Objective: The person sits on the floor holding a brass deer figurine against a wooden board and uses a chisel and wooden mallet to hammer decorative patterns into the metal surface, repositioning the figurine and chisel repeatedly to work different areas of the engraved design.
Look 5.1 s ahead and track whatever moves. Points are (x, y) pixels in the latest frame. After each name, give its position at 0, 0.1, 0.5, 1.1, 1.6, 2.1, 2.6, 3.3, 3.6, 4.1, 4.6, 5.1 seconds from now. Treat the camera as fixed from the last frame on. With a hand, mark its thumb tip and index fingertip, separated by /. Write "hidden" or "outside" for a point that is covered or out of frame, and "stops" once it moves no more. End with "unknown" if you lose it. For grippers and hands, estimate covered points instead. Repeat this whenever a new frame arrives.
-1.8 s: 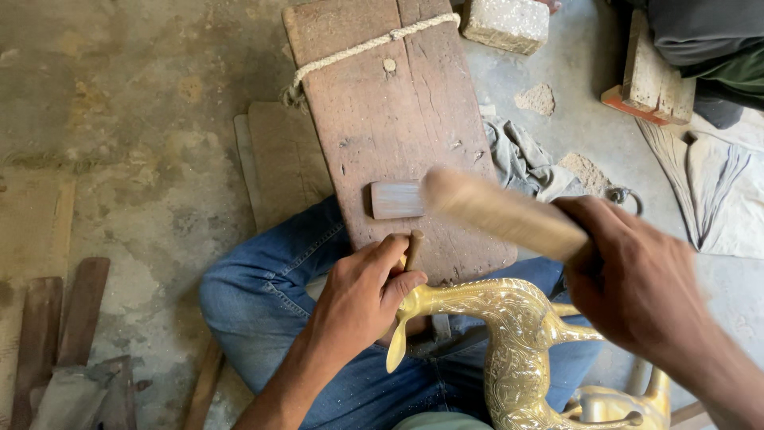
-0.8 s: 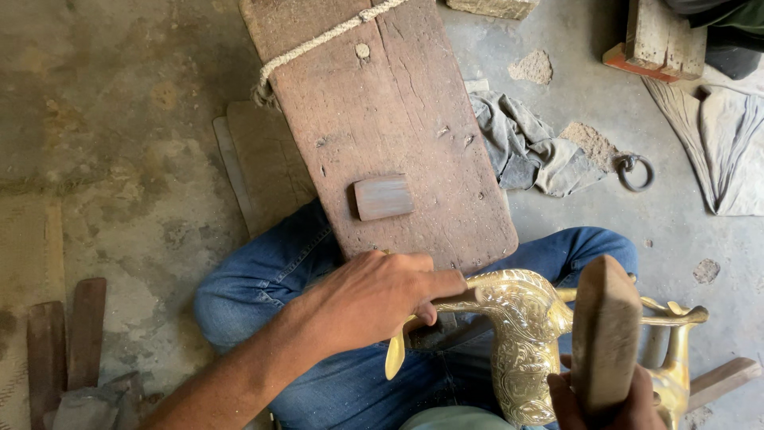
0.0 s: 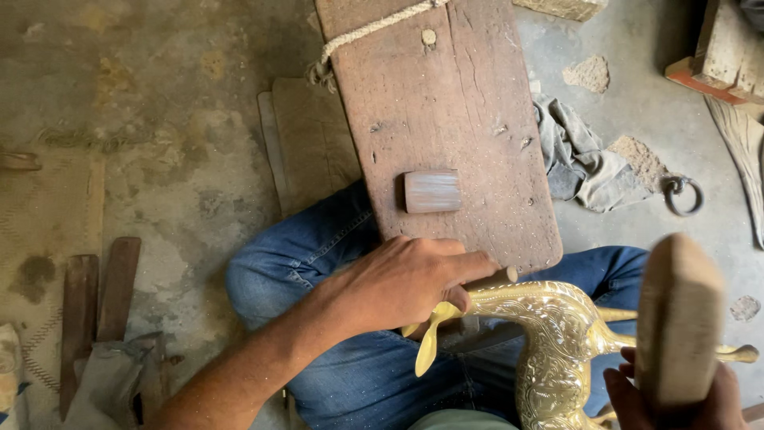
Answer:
wooden mallet stick: (676, 340) (666, 339) (611, 330) (651, 339) (656, 338) (616, 327) (597, 318) (624, 306) (609, 304) (641, 287) (603, 286) (613, 259)
small metal chisel: (492, 281) (487, 288) (482, 279) (453, 261) (483, 289) (485, 293) (476, 289) (475, 285) (462, 287) (464, 284) (462, 280) (454, 273)
engraved brass deer figurine: (554, 340) (555, 339) (552, 347) (566, 351) (567, 350) (568, 360) (568, 365) (568, 358) (568, 358) (569, 347) stops
left hand: (455, 297)/(490, 270) (440, 303)/(494, 278) (472, 294)/(482, 274) (453, 283)/(457, 246) (477, 313)/(489, 269) (477, 320)/(490, 282) (477, 316)/(478, 281) (473, 312)/(473, 275) (473, 311)/(459, 279) (472, 311)/(464, 277) (471, 305)/(455, 275) (461, 301)/(441, 271)
right hand: (618, 369)/(677, 347) (618, 346)/(684, 333) (622, 374)/(641, 315) (622, 375)/(673, 331) (618, 357)/(677, 316) (626, 355)/(646, 306) (632, 355)/(629, 301) (639, 331)/(660, 283) (649, 338)/(642, 276) (630, 323)/(654, 267) (635, 317)/(639, 258) (647, 294)/(651, 235)

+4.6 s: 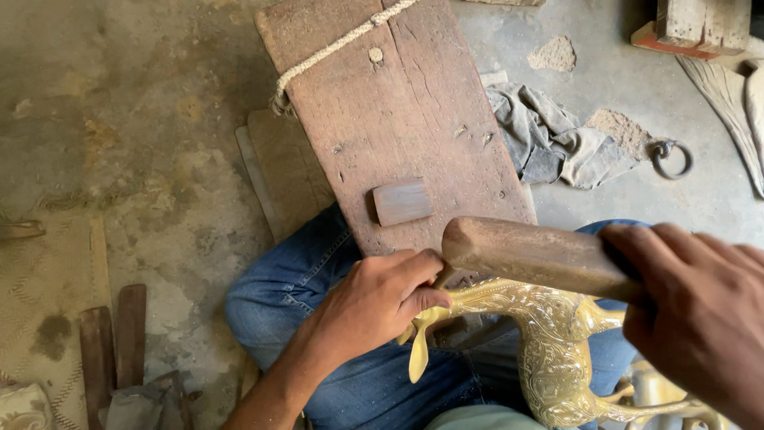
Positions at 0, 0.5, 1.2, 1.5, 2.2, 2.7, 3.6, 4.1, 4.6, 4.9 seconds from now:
wooden mallet stick: (585, 263) (589, 235) (564, 244) (543, 243) (508, 237) (519, 225) (509, 208) (482, 160) (492, 130) (492, 135)
small metal chisel: (442, 278) (434, 273) (423, 273) (416, 271) (406, 268) (400, 266) (399, 266) (381, 245) (376, 236) (373, 235)
engraved brass deer figurine: (553, 333) (552, 329) (554, 329) (555, 330) (553, 329) (549, 328) (531, 328) (518, 342) stops
left hand: (453, 302)/(435, 274) (443, 299)/(421, 272) (436, 294)/(425, 259) (433, 292)/(420, 264) (424, 290)/(414, 276) (418, 286)/(403, 270) (414, 276)/(402, 265) (403, 254)/(392, 242) (398, 246)/(383, 235) (396, 244)/(381, 230)
right hand: (621, 289)/(614, 231) (627, 265)/(620, 206) (621, 269)/(590, 214) (612, 266)/(579, 236) (555, 235)/(533, 181) (595, 238)/(570, 197) (549, 223)/(515, 169) (523, 162)/(498, 131) (485, 139)/(472, 125) (476, 140)/(464, 133)

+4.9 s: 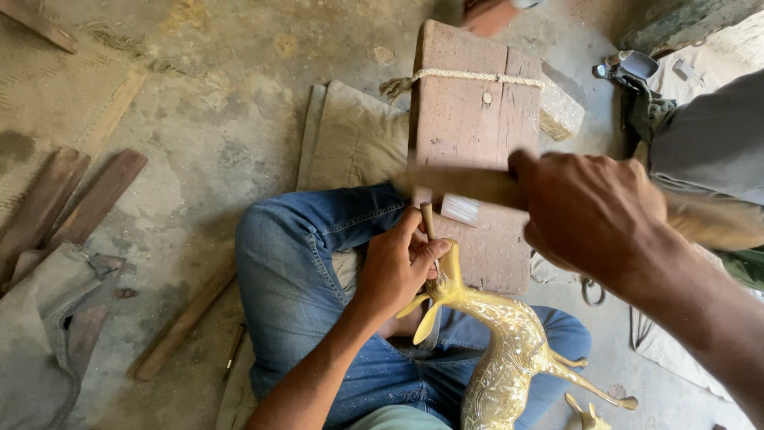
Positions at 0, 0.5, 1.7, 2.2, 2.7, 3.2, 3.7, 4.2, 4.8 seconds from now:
wooden mallet stick: (561, 198) (569, 162) (544, 163) (552, 194) (553, 213) (577, 233) (588, 251) (595, 284) (600, 315)
small metal chisel: (430, 227) (423, 225) (415, 235) (415, 243) (405, 258) (408, 284) hidden hidden (457, 286)
engraved brass deer figurine: (511, 351) (509, 350) (511, 352) (511, 353) (513, 356) (510, 360) (510, 364) (512, 374) (526, 360)
left hand: (447, 241)/(436, 227) (441, 239)/(426, 237) (434, 244)/(420, 246) (434, 253)/(420, 256) (425, 263)/(411, 249) (429, 281)/(424, 271) (426, 297)/(412, 272) (436, 295)/(414, 272) (459, 306)/(462, 277)
right hand: (549, 197)/(541, 189) (526, 171)/(525, 168) (491, 167)/(491, 166) (505, 186)/(504, 188) (545, 210)/(513, 187) (512, 227)/(511, 215) (519, 237)/(517, 232) (547, 269)/(541, 259) (587, 345)/(619, 320)

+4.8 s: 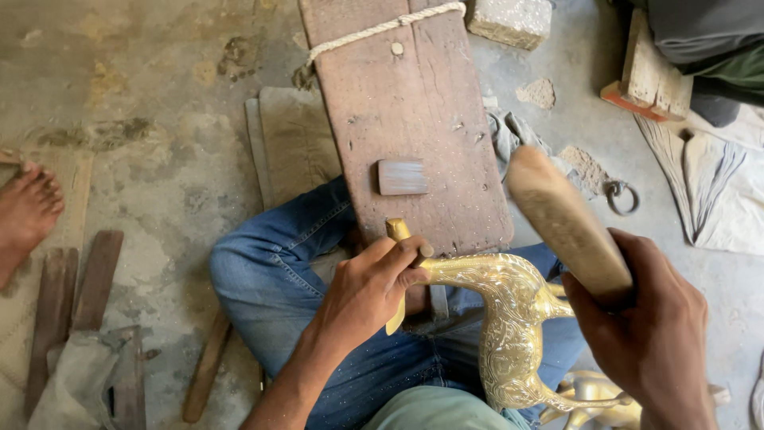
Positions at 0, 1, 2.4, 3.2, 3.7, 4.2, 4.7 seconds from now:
wooden mallet stick: (579, 239) (559, 300) (485, 133) (521, 127) (530, 123) (517, 136) (513, 156)
small metal chisel: (419, 256) hidden (387, 211) (385, 220) (382, 215) (386, 213) (405, 221)
engraved brass deer figurine: (511, 311) (521, 340) (508, 298) (506, 301) (509, 301) stops
left hand: (427, 275)/(422, 244) (411, 288)/(404, 269) (403, 218)/(385, 205) (406, 220)/(387, 224) (406, 220)/(385, 221) (412, 225)/(389, 217) (424, 234)/(398, 237)
right hand: (572, 277)/(602, 237) (565, 304)/(552, 268) (519, 142)/(506, 99) (500, 123)/(474, 119) (498, 124)/(469, 114) (511, 133)/(478, 116) (531, 162)/(495, 137)

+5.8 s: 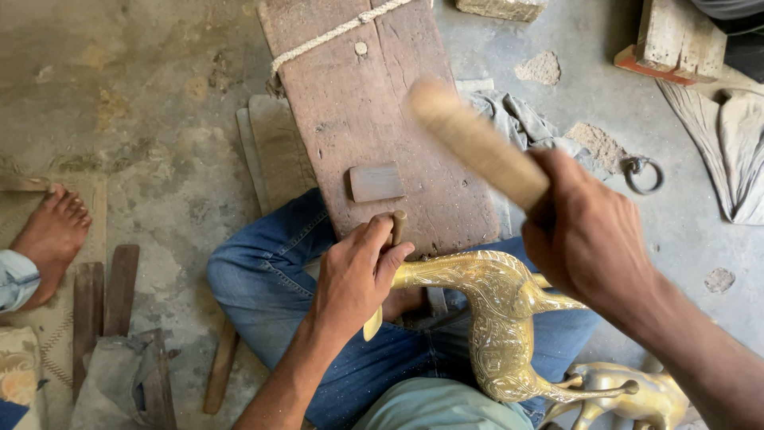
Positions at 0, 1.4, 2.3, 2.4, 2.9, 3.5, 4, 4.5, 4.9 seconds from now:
wooden mallet stick: (504, 165) (522, 262) (505, 333) (536, 323) (529, 325) (485, 340) (480, 348) (539, 322) (532, 276)
small metal chisel: (398, 229) (435, 254) (426, 289) (408, 258) (428, 278) (428, 284) (410, 264) (389, 240) (398, 258)
left hand: (411, 248)/(392, 227) (429, 276)/(438, 243) (408, 290)/(432, 276) (410, 280)/(407, 251) (418, 297)/(430, 266) (417, 301)/(428, 286) (407, 309)/(426, 292) (398, 260)/(399, 223) (410, 272)/(403, 243)
right hand: (544, 209)/(530, 167) (515, 317)/(543, 268) (491, 368)/(536, 325) (503, 361)/(546, 324) (508, 364)/(550, 325) (494, 387)/(513, 331) (491, 394)/(510, 340) (519, 366)/(548, 322) (535, 320)/(560, 270)

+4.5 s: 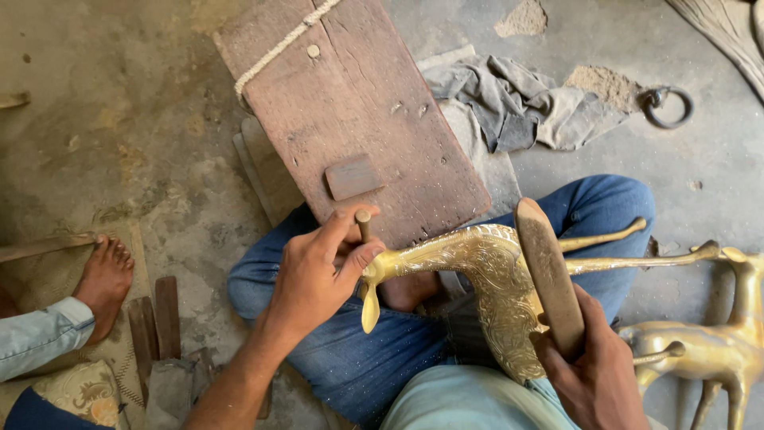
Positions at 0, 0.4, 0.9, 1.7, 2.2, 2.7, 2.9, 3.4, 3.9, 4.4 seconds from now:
wooden mallet stick: (554, 287) (529, 239) (545, 241) (567, 254) (527, 260) (539, 255) (533, 275) (584, 294) (579, 329) (509, 328)
small metal chisel: (364, 229) (382, 245) hidden hidden (395, 255) (401, 256) (405, 264) (414, 273) (423, 287) (418, 290)
engraved brass deer figurine: (501, 281) (507, 283) (511, 296) (514, 307) (513, 311) (510, 308) (512, 320) (509, 287) (502, 285) (496, 274)
left hand: (377, 247)/(370, 210) (397, 257)/(385, 229) (397, 259)/(385, 228) (400, 262)/(392, 234) (403, 270)/(395, 244) (407, 273)/(401, 245) (408, 280)/(406, 247) (404, 287)/(418, 256) (409, 293)/(429, 272) (410, 295)/(426, 276)
right hand: (537, 336)/(564, 285) (540, 285)/(558, 227) (550, 242)/(507, 201) (563, 257)/(531, 216) (560, 285)/(547, 222) (565, 292)/(580, 237) (563, 307)/(564, 248) (557, 314)/(611, 271) (547, 331)/(603, 298) (550, 354)/(550, 308)

